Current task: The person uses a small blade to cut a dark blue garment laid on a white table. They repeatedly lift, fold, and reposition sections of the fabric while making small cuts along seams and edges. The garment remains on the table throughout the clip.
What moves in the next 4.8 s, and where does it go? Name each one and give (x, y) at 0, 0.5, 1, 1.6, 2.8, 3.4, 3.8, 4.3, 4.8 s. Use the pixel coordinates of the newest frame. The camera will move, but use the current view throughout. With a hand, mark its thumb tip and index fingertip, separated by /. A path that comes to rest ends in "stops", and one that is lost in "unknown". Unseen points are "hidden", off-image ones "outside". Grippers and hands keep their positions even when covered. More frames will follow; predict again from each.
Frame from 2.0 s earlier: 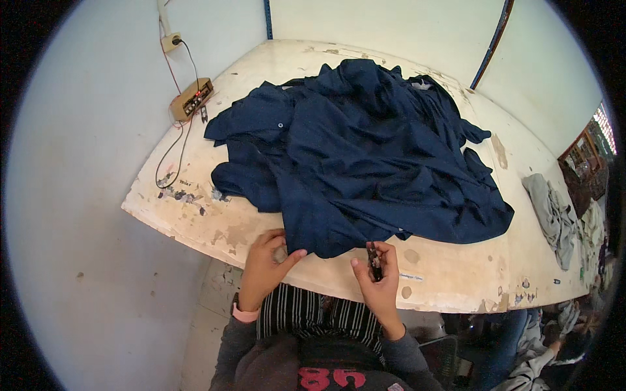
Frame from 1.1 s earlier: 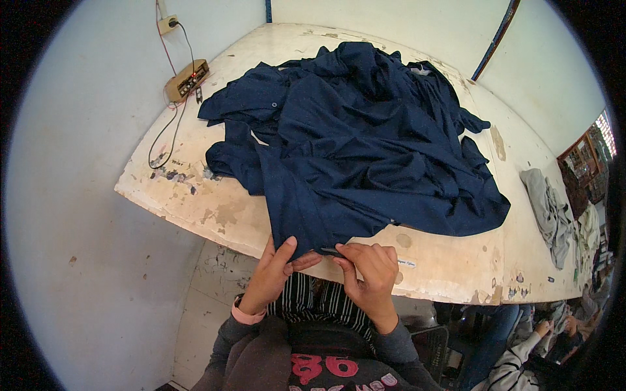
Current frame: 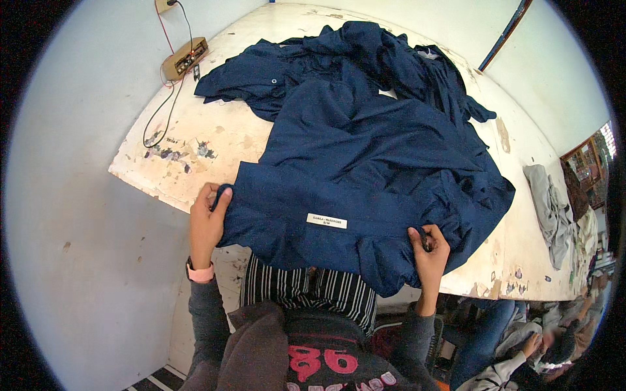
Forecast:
dark blue shirt: (367, 181) (369, 185) (360, 179) (358, 180) (361, 178) (360, 180) (364, 180) (362, 183) (355, 174)
black thread snips: (426, 239) (421, 239) (331, 226) (341, 221) (340, 223) (312, 224) (303, 221) (301, 231) (338, 230)
left hand: (228, 188)/(224, 193) (236, 195)/(221, 181) (298, 224)/(289, 223) (302, 212)/(289, 206) (263, 208)/(260, 207) (267, 210)/(265, 210) (277, 220)/(273, 217) (273, 218)/(270, 214) (200, 195)/(198, 187)
right hand: (410, 230)/(419, 235) (410, 230)/(426, 228) (329, 236)/(337, 223) (335, 225)/(342, 218) (325, 224)/(338, 217) (297, 222)/(314, 221) (288, 220)/(305, 218) (282, 228)/(299, 223) (323, 228)/(336, 222)

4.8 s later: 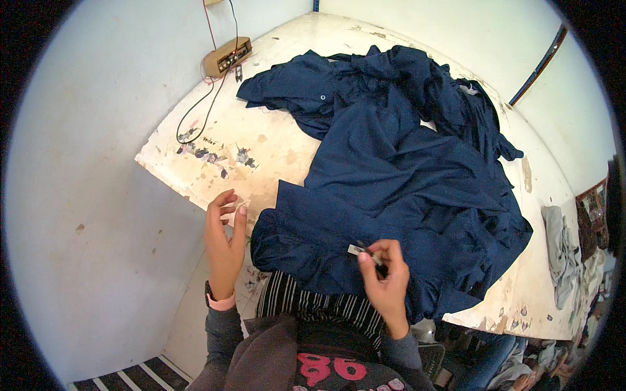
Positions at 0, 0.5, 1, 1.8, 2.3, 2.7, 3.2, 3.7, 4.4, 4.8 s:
dark blue shirt: (396, 205) (394, 210) (407, 211) (413, 216) (392, 212) (392, 210) (387, 210) (393, 209) (537, 43) (415, 151)
black thread snips: (373, 257) (387, 261) (340, 256) (347, 254) (441, 283) (393, 295) (392, 292) (414, 284) hidden hidden
left hand: (240, 205)/(237, 196) (279, 216)/(274, 211) (285, 240)/(285, 215) (286, 239)/(281, 206) (235, 196)/(218, 175) (343, 245)/(337, 229) (275, 225)/(283, 224) (240, 227)/(227, 212) unknown
right hand: (359, 254)/(371, 249) (374, 257)/(382, 250) (325, 259)/(335, 248) (336, 257)/(343, 247) (423, 270)/(429, 270) (381, 292)/(384, 278) (378, 292)/(382, 278) (394, 280)/(411, 266) unknown

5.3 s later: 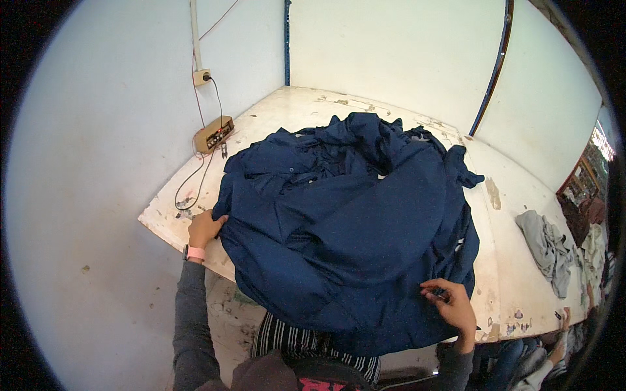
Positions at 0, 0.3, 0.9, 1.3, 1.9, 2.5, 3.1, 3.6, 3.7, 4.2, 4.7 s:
dark blue shirt: (352, 244) (354, 247) (368, 244) stops
black thread snips: (439, 294) (425, 289) (403, 289) (364, 302) (363, 337) (398, 304) (385, 305) (391, 303) (384, 287) (394, 282) (389, 289)
left hand: (224, 213)/(210, 214) (222, 167)/(213, 160) (300, 289)/(302, 281) (329, 294)/(348, 294) (336, 303)/(340, 288) (339, 318)/(340, 300) (335, 315)/(342, 291) (336, 315)/(346, 290) (341, 318)/(351, 298) (329, 306)/(324, 290) (312, 278)/(309, 274)
right hand: (428, 297)/(423, 286) (410, 287)/(407, 281) (385, 285)/(386, 284) (354, 296)/(362, 281) (349, 323)/(353, 309) (383, 293)/(386, 292) (371, 305)/(381, 296) (373, 298)/(386, 284) (371, 285)/(383, 267) (373, 281)/(383, 268) (373, 287)/(388, 272)

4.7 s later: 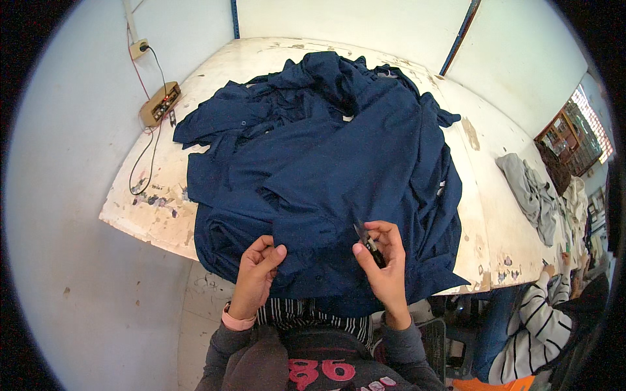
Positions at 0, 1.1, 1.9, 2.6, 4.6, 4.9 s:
black thread snips: (371, 246) (355, 255) (366, 249) (328, 250) (339, 265) (341, 268)
left hand: (281, 244)/(277, 239) (323, 260)/(317, 250) (313, 264)/(314, 246) (283, 243)/(288, 243) (290, 267)/(297, 268) (300, 267)/(309, 273)
right hand: (352, 246)/(367, 226) (329, 252)/(329, 245) (341, 244)/(347, 243) (315, 251)/(325, 239) (321, 270)/(327, 255) (320, 265)/(324, 260)

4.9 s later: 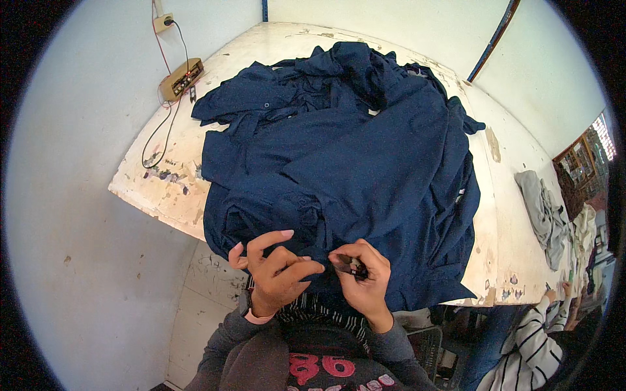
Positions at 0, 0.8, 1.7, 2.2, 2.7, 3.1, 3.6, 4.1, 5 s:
black thread snips: (352, 266) (345, 263) (344, 259) (343, 266) (360, 262) (336, 262) (329, 256) (350, 274) (399, 237)
left hand: (310, 260)/(319, 267) (306, 267)/(310, 265) (302, 261)/(296, 266) (317, 279)/(320, 275) (308, 232)/(296, 218) (310, 247)/(310, 236) (310, 254)/(308, 242) (314, 266)/(311, 278) (307, 264)/(297, 277)
right hand: (331, 260)/(336, 255) (328, 265)/(334, 255) (328, 254)/(334, 244) (323, 264)/(333, 249) (346, 261)/(361, 247) (324, 267)/(334, 254) (323, 259)/(330, 250) (339, 275)/(346, 263) (372, 236)/(377, 232)

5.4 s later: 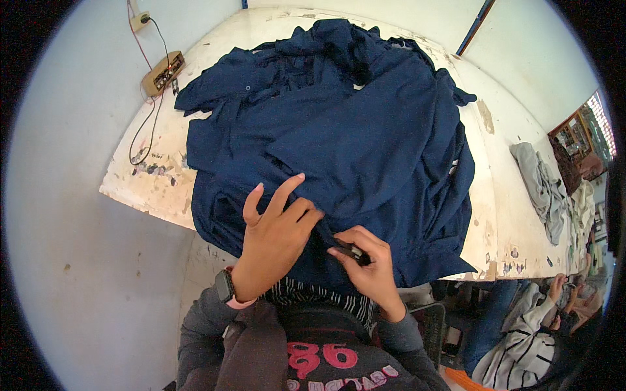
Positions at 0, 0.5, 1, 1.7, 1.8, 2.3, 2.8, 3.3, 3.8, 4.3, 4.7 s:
black thread snips: (350, 251) (373, 222) (358, 241) (356, 239) (349, 235) (329, 237) (342, 237) (327, 235) (321, 229) (319, 222) (355, 209)
left hand: (303, 226)/(322, 211) (323, 252)/(328, 239) (324, 248)/(331, 232) (311, 239)/(320, 226) (307, 235)/(321, 222) (308, 246)/(321, 229) (304, 239)/(305, 225) (308, 239)/(305, 228) (308, 239)/(309, 224) (312, 241)/(313, 223) (245, 177)/(258, 166)
right hand: (333, 249)/(335, 236) (350, 226)/(367, 207) (343, 245)/(351, 232) (338, 239)/(346, 228) (332, 238)/(342, 226) (329, 233)/(325, 222) (323, 239)/(335, 231) (320, 238)/(334, 232) (314, 234)/(328, 223) (316, 229)/(329, 219) (325, 205)/(332, 200)

